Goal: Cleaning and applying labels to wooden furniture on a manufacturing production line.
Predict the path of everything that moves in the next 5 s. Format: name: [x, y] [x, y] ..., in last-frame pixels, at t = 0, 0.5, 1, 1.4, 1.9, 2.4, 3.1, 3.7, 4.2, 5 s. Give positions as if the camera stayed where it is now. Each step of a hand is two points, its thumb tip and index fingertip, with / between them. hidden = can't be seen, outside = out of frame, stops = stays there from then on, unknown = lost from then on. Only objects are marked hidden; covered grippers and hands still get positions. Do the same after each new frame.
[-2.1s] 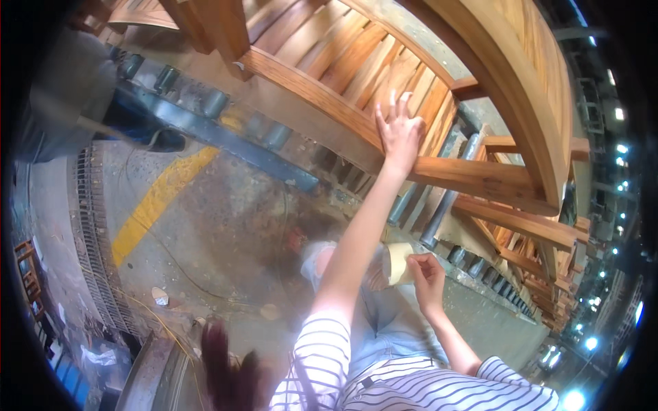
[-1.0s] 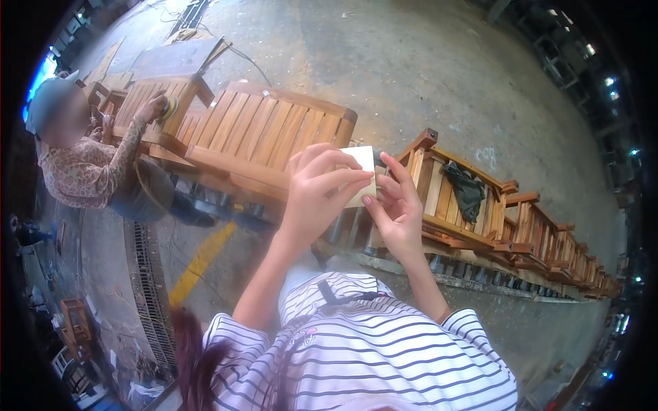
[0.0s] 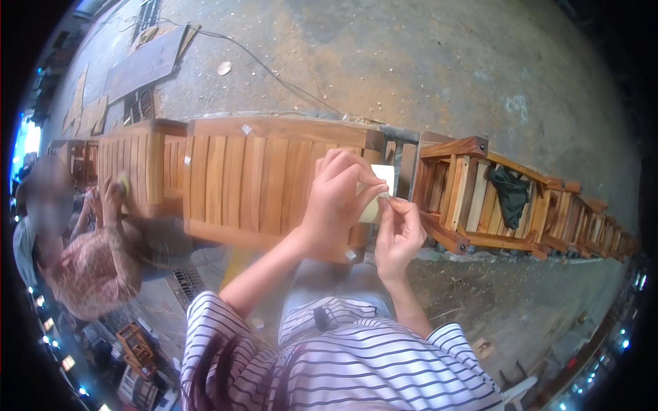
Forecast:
roll of masking tape: [376, 192] [385, 164] [405, 191] [415, 196] [401, 170] [378, 263] [366, 326] [376, 307] [373, 306] [376, 323]
left hand: [379, 183]/[374, 182] [342, 116]/[341, 116] [347, 146]/[348, 144] [349, 148]/[352, 141] [330, 55]/[331, 49] [385, 277]/[388, 262] [360, 317]/[359, 315] [288, 222]/[289, 215] [293, 219]/[292, 214] [293, 217]/[271, 221]
right hand: [384, 204]/[387, 204] [358, 180]/[365, 172] [363, 208]/[371, 197] [375, 226]/[382, 217] [378, 190]/[386, 184] [387, 280]/[388, 265] [369, 319]/[371, 319] [381, 304]/[383, 305] [379, 306]/[380, 306] [380, 323]/[381, 322]

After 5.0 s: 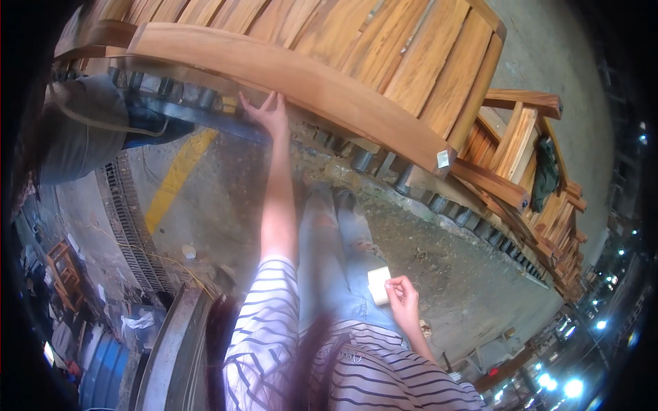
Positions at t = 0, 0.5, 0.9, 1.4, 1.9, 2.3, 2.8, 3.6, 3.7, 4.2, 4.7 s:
roll of masking tape: [379, 286] [363, 297] [376, 337] [381, 347] [393, 333] [404, 331] [466, 335] [488, 336] [503, 343] [530, 336] [518, 327]
left hand: [281, 95]/[244, 94] [259, 112]/[232, 102] [385, 349]/[390, 325] [386, 345]/[384, 341] [225, 62]/[228, 53] [275, 15]/[261, 6] [382, 137]/[363, 91] [254, 18]/outside [292, 24]/outside [532, 334]/[539, 329] [524, 324]/[526, 322]
right hand: [387, 286]/[387, 285] [374, 303]/[375, 288] [388, 341]/[405, 305] [395, 335]/[396, 327] [415, 332]/[415, 324] [422, 328]/[422, 322] [471, 339]/[489, 323] [489, 341]/[505, 325] [499, 349]/[525, 329] [526, 339]/[544, 321] [522, 322]/[521, 320]

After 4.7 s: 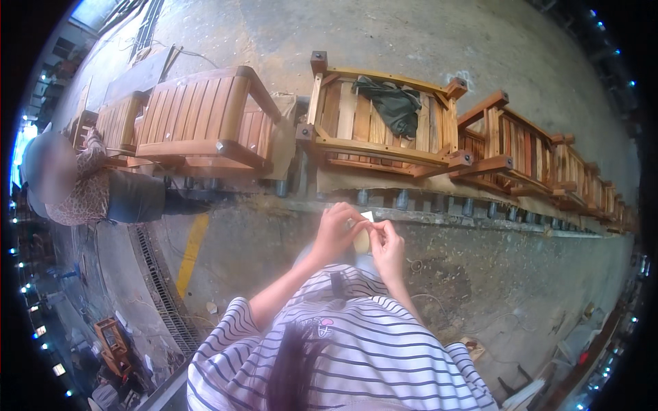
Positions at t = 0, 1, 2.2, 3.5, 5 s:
roll of masking tape: [363, 234] [344, 155] [383, 139] [473, 125] [468, 146]
dark green cloth: [393, 104] [393, 104] [393, 104] [366, 98] [431, 123]
left hand: [363, 225]/[362, 221] [206, 101]/[201, 102] [190, 110]/[169, 104] [369, 91]/[379, 75] [428, 105]/[422, 103]
right hand: [371, 228]/[370, 227] [352, 150]/[354, 153] [389, 135]/[390, 138] [477, 129]/[479, 129] [473, 144]/[476, 142]

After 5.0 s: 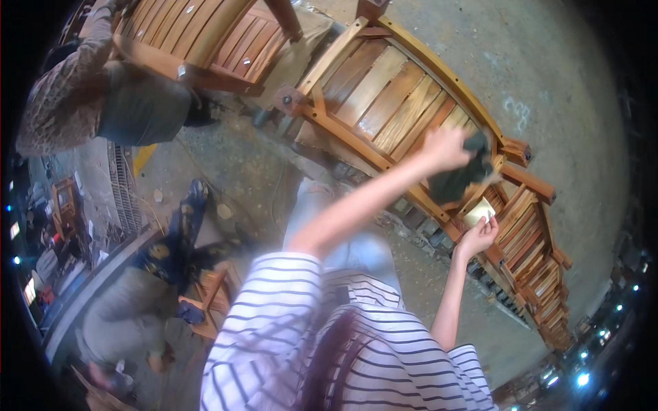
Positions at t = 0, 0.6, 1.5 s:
roll of masking tape: [478, 215] [489, 204] [458, 178]
dark green cloth: [461, 173] [433, 31] [312, 61]
slatted wooden side table: [396, 111] [400, 121] [364, 158]
left hand: [475, 151]/[469, 139] [431, 29]/[427, 21] [325, 42]/[321, 52]
right hand: [485, 219]/[490, 217] [485, 206]/[496, 207] [490, 164]/[473, 162]

